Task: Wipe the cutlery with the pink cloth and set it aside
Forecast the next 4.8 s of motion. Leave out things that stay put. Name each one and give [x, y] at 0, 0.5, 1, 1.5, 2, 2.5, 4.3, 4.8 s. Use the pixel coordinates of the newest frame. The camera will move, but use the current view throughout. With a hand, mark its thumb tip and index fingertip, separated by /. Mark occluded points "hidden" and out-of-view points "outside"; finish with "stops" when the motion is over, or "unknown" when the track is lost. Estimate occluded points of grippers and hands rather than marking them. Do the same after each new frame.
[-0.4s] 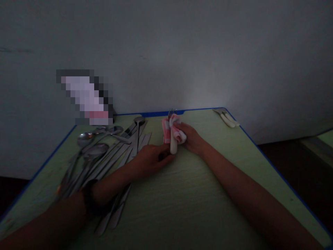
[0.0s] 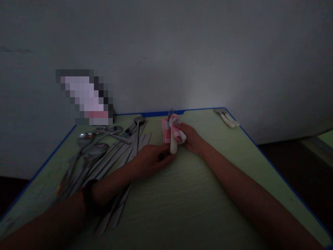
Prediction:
pink and white cloth: [176, 130] [176, 130] [175, 130] [175, 130] [174, 132] [176, 126] [175, 140] [176, 143]
white-handled fork: [173, 137] [173, 137] [173, 137] [173, 137] [170, 131] [174, 138] [154, 134] [159, 136]
left hand: [173, 157]/[170, 158] [173, 157]/[170, 158] [173, 157]/[170, 158] [172, 157]/[170, 158] [171, 150]/[166, 155] [172, 154]/[167, 158] [145, 128]/[146, 147] [150, 131]/[151, 146]
right hand: [174, 124]/[173, 126] [173, 124]/[172, 126] [173, 124]/[172, 126] [173, 124]/[172, 127] [172, 128]/[170, 126] [177, 120]/[175, 121] [171, 141]/[167, 140] [174, 145]/[167, 137]

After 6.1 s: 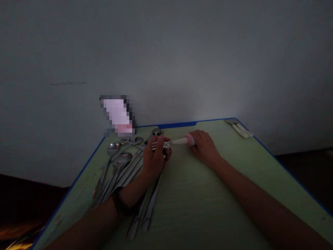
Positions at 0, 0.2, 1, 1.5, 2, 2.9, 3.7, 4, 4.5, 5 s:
pink and white cloth: [190, 140] [184, 145] [185, 143] [200, 132] [185, 143] [184, 141] [184, 141] [183, 143] [183, 134] [183, 133]
white-handled fork: [174, 142] [180, 146] [183, 146] [178, 129] [183, 142] [231, 128] [234, 129] stops
left hand: [164, 136]/[168, 142] [177, 142]/[177, 143] [176, 144]/[176, 155] [161, 135]/[163, 146] [172, 139]/[175, 151] [185, 160]/[188, 159] [186, 161]/[189, 161] [170, 150]/[169, 151] [166, 175]/[162, 167] [158, 148]/[155, 145]
right hand: [190, 144]/[187, 137] [185, 146]/[182, 142] [185, 142]/[184, 141] [199, 137]/[194, 130] [192, 141]/[185, 131] [236, 137]/[233, 130] [223, 141]/[219, 129] [192, 154]/[186, 139] [187, 142]/[185, 134] [187, 137]/[186, 135]

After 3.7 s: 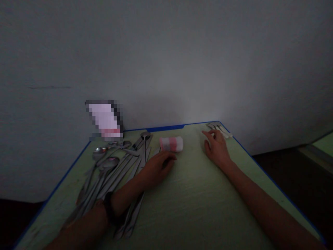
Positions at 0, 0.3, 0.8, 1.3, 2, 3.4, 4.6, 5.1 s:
pink and white cloth: [171, 144] [170, 146] [170, 138] [171, 138] [181, 129] [182, 134] [184, 137] [179, 139]
long metal spoon: [145, 153] [145, 153] [145, 153] [145, 153] [149, 144] [165, 146] [172, 153] [170, 155]
left hand: [173, 163]/[176, 163] [157, 154]/[157, 155] [154, 179]/[150, 171] [146, 153]/[143, 149] [148, 151]/[144, 151] [165, 153]/[169, 152] [172, 164]/[167, 168] [172, 163]/[167, 169]
right hand: [207, 143]/[203, 133] [178, 157]/[172, 143] [174, 145]/[172, 138] [174, 141]/[174, 139] [183, 137]/[184, 133] [193, 126]/[178, 131] [191, 126]/[182, 129] [179, 135]/[177, 130]

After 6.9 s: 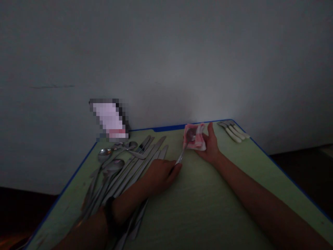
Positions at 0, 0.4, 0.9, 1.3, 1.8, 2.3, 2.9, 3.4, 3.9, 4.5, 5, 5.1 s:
pink and white cloth: [195, 138] [190, 139] [190, 139] [190, 139] [190, 140] [189, 140] [189, 141] [189, 139] [189, 135] [184, 136] [194, 128] [195, 128]
long metal spoon: [181, 158] [179, 158] [179, 159] [180, 159] [180, 160] [180, 160] [180, 160] [178, 156] [176, 152] [177, 151] [179, 149] [179, 149]
left hand: [182, 167]/[174, 176] [181, 166]/[174, 175] [181, 167]/[174, 176] [182, 168]/[174, 176] [183, 170]/[175, 175] [183, 170]/[175, 176] [183, 170]/[175, 176] [180, 165]/[175, 174] [176, 158]/[178, 164] stops
right hand: [208, 123]/[189, 128] [189, 134]/[186, 133] [188, 135]/[185, 134] [191, 138]/[184, 135] [190, 139]/[184, 136] [189, 140]/[184, 136] [189, 140]/[184, 136] [187, 138]/[184, 134] [193, 130]/[189, 131] [190, 137]/[189, 134] [197, 127]/[195, 126] [196, 127]/[194, 127]

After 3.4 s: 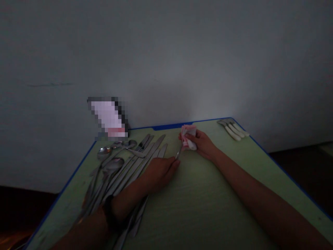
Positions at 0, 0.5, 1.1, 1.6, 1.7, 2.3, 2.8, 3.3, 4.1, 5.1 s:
pink and white cloth: [188, 138] [188, 134] [183, 134] [194, 126] [195, 126] [187, 134] stops
long metal spoon: [178, 154] [176, 151] [177, 149] [179, 147] [179, 147] [176, 151] [178, 152] [178, 151] [179, 152] [180, 155]
left hand: [179, 163]/[174, 172] [175, 157]/[177, 162] [175, 155]/[177, 162] [177, 158]/[176, 162] [176, 158]/[177, 162] [176, 159]/[177, 165] [177, 160]/[177, 165] [177, 159]/[178, 165] [179, 160]/[175, 169] [181, 165]/[174, 171]
right hand: [186, 136]/[184, 133] [192, 128]/[188, 129] [189, 136]/[189, 132] [196, 125]/[194, 125] [195, 126]/[194, 125] [186, 134]/[185, 133] [191, 137]/[188, 128] [190, 130]/[186, 132] [191, 128]/[189, 129] [190, 128]/[187, 131]

